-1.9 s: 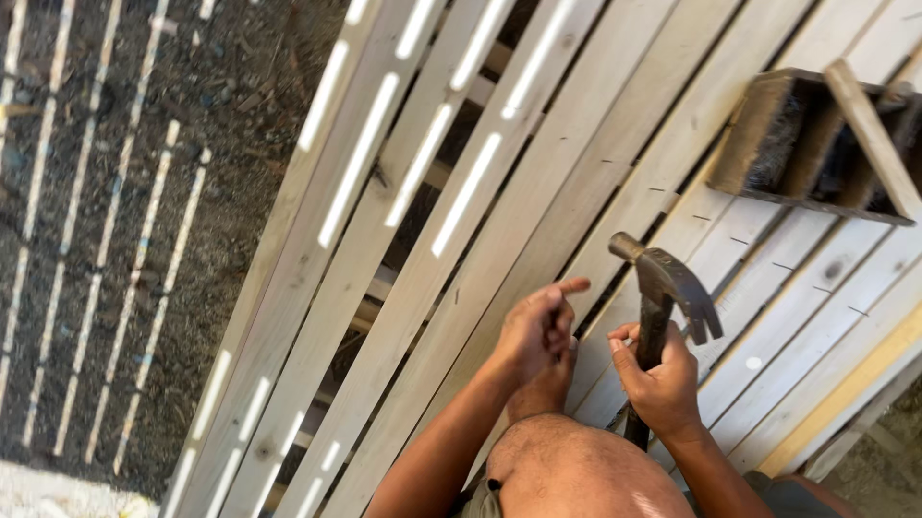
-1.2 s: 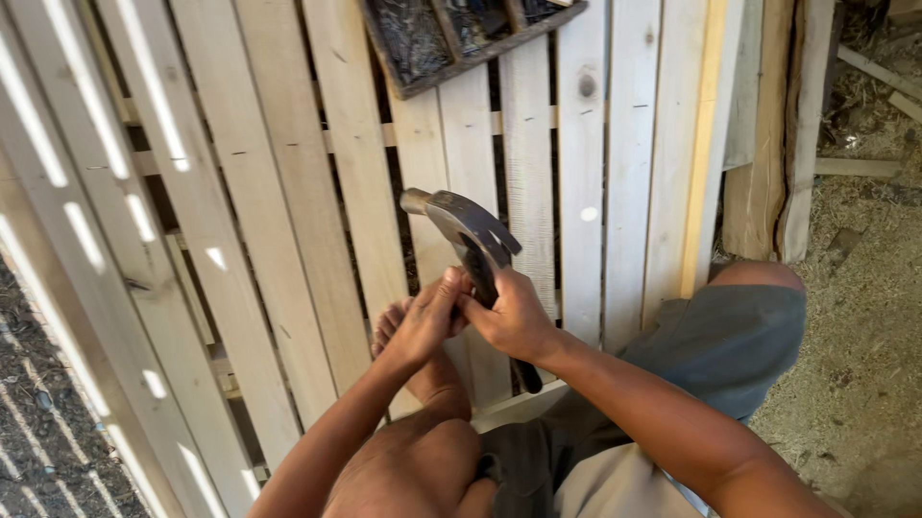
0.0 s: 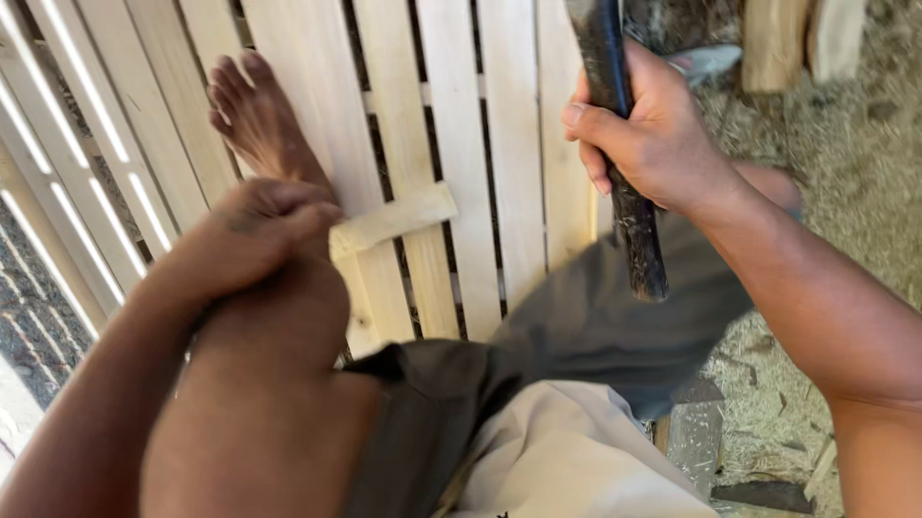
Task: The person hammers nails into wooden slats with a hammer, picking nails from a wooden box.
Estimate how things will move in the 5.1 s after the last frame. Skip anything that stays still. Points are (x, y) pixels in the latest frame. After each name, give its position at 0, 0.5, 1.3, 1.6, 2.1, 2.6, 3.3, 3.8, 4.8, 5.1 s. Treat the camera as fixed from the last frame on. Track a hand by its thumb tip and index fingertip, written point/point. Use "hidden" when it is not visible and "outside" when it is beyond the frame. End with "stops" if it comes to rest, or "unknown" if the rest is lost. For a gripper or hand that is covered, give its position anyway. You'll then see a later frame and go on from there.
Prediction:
claw hammer with black handle: (612, 101) (713, 188) (698, 148) (609, 148) (571, 202) (562, 222) (535, 206) (516, 203) (516, 174) (525, 169)
steel nail: (236, 111) (255, 159) (509, 239) (450, 141) (484, 94) (489, 89) (490, 95) (488, 93) hidden hidden
left hand: (334, 213)/(341, 230) (228, 150)/(222, 168) (496, 219)/(503, 220) (454, 138)/(452, 140) (486, 78)/(492, 74) (484, 93)/(488, 89) (487, 100)/(485, 95) (486, 102)/(487, 94) (433, 98)/(501, 156) (439, 109)/(471, 155)
right hand: (568, 126)/(583, 118) (701, 170)/(699, 175) (694, 116)/(680, 135) (598, 132)/(585, 155) (553, 176)/(558, 187) (538, 212)/(540, 224) (512, 197)/(522, 202) (496, 193)/(514, 191) (466, 186)/(493, 177) (484, 171)/(506, 172)

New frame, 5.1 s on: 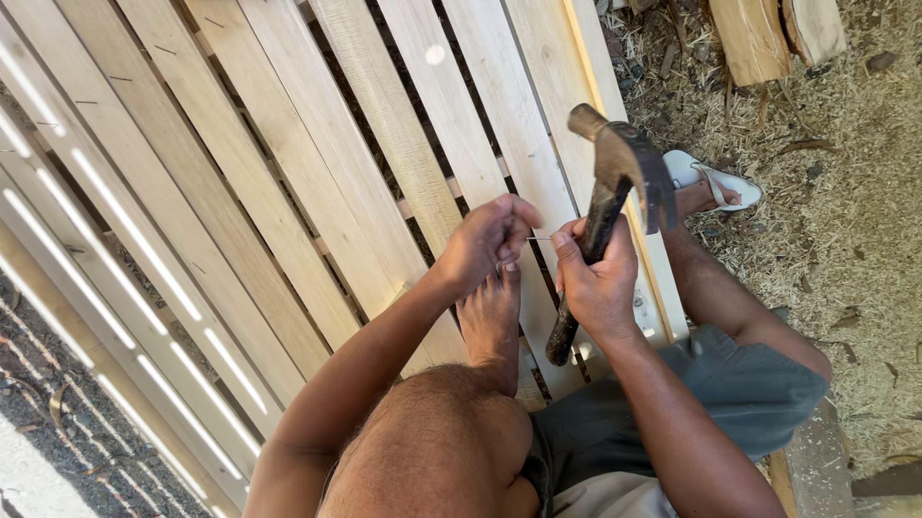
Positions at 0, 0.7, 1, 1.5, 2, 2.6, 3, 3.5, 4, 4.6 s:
claw hammer with black handle: (598, 227) (583, 235) (590, 230) (582, 230) (537, 234) (548, 256) (562, 233) (506, 181) (500, 187) (495, 200)
steel nail: (540, 237) (472, 176) (472, 166) (473, 170) (473, 173) (478, 172) hidden hidden hidden hidden
left hand: (504, 196)/(539, 221) (473, 178)/(474, 176) (468, 174)/(469, 169) (471, 175)/(472, 168) (473, 176)/(473, 168) (472, 178)/(473, 172) (464, 178)/(470, 170) (433, 179)/(434, 141) (451, 194)/(458, 156) (447, 202)/(453, 161)
right hand: (560, 238)/(581, 233) (557, 235)/(567, 238) (564, 234)/(575, 239) (557, 233)/(565, 239) (521, 238)/(534, 234) (533, 266)/(539, 255) (537, 237)/(550, 217) (462, 210)/(486, 185) (462, 210)/(480, 187) (458, 216)/(475, 199)

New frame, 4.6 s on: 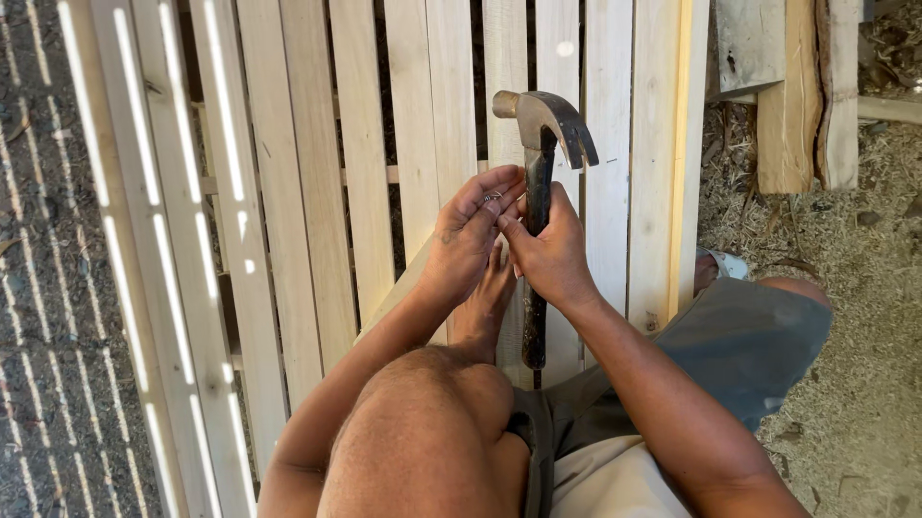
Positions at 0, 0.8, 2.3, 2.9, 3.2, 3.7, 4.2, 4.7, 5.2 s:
claw hammer with black handle: (537, 213) (550, 223) (546, 248) (548, 261) (541, 256) (582, 209) (538, 150) (738, 200) (767, 236)
small bunch of steel nails: (493, 197) hidden hidden hidden hidden (457, 172) (477, 152) hidden hidden
steel nail: hidden (513, 219) (490, 178) (499, 175) (497, 177) hidden hidden hidden hidden
left hand: (497, 199)/(515, 167) (504, 220)/(507, 218) (488, 178)/(493, 172) (488, 182)/(495, 174) (488, 183)/(493, 178) (467, 172)/(478, 148) (488, 160)/(504, 125) (504, 291)/(520, 297) (594, 313)/(604, 302)
right hand: (501, 214)/(521, 206) (516, 218)/(534, 219) (534, 253)/(540, 245) (527, 261)/(534, 251) (523, 261)/(534, 260) (548, 218)/(561, 219) (498, 175)/(515, 157) (707, 217)/(716, 215) (734, 245)/(746, 235)

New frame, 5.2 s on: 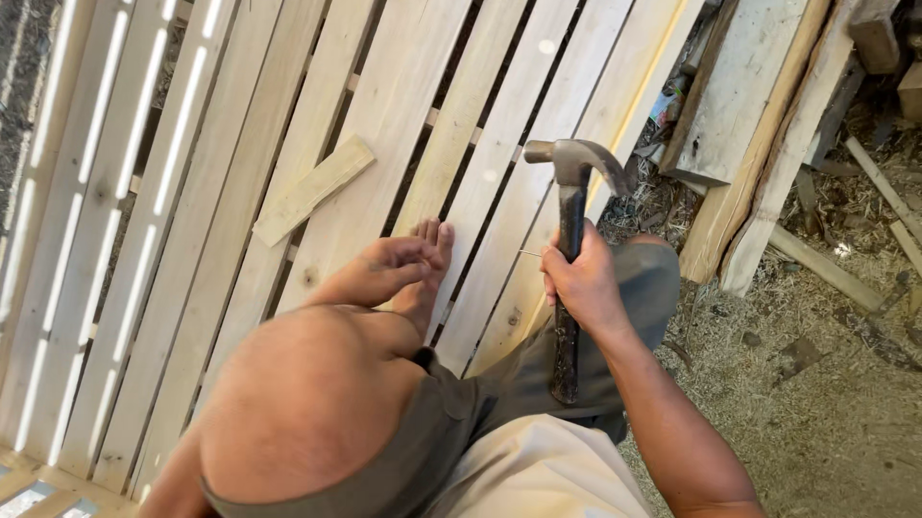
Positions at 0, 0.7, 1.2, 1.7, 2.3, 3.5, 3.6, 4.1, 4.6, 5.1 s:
claw hammer with black handle: (569, 252) (435, 177) (464, 176) (442, 153) (432, 116) (415, 141) (404, 140) (379, 124) (395, 130) (391, 123)
steel nail: (530, 253) (410, 179) (352, 111) (376, 82) (383, 87) (371, 90) stops
steel nail: hidden hidden hidden hidden hidden hidden hidden (346, 138) (347, 113) (343, 82)
left hand: (426, 272)/(438, 267) (417, 192)/(415, 184) (352, 113)/(352, 109) (380, 91)/(381, 86) (384, 93)/(386, 89) (332, 140)/(330, 117) (332, 145)/(330, 122) (340, 139)/(338, 112) (347, 112)/(349, 108) (340, 84)/(341, 78)
right hand: (545, 251)/(556, 246) (415, 176)/(425, 179) (441, 177)/(452, 182) (420, 159)/(432, 164) (409, 127)/(420, 132) (391, 151)/(404, 152) (377, 153)/(388, 147) (355, 139)/(367, 130) (370, 145)/(386, 139) (365, 140)/(381, 136)

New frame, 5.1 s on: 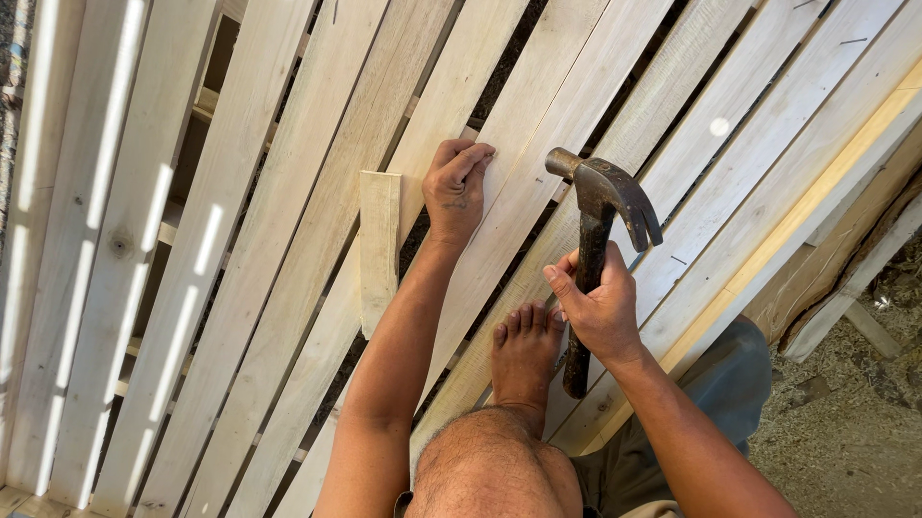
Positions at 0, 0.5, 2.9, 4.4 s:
claw hammer with black handle: (591, 259) (577, 242) (661, 361) (656, 366)
steel nail: (491, 154) (490, 151) hidden (488, 204)
right hand: (551, 270)/(569, 266) (562, 253)/(553, 259) (656, 344)/(644, 350) (659, 347)/(648, 352)

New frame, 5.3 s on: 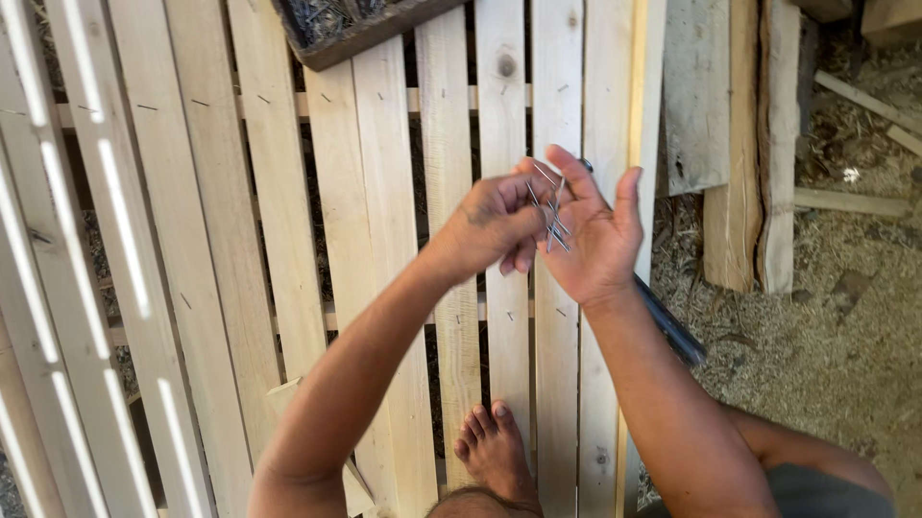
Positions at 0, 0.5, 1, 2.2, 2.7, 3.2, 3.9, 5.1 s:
claw hammer with black handle: (638, 288) (638, 288) (638, 288) (638, 288) (638, 288) (638, 288) (638, 288) (489, 335)
short flat wood offcut: (320, 446) (320, 446) (320, 446) (320, 446) (357, 463) outside stops
handful of steel nails: (550, 216) (575, 336) (544, 419) (489, 434) (399, 430) (397, 475) hidden hidden
steel nail: hidden hidden hidden (512, 422) (510, 441) (427, 432) (437, 408) (333, 332)
left hand: (542, 212)/(547, 212) (575, 371)/(568, 312) (460, 357)/(503, 322) (460, 387)/(484, 393) (378, 417)/(387, 412) (366, 449)/(390, 460) (426, 406)/(430, 405) (332, 333)/(331, 329)
right hand: (639, 182)/(560, 166) (609, 279)/(568, 281) (602, 417)/(512, 381) (519, 431)/(523, 425) (520, 440)/(510, 428) (442, 431)/(443, 426) (481, 388)/(486, 382) (469, 338)/(474, 338)

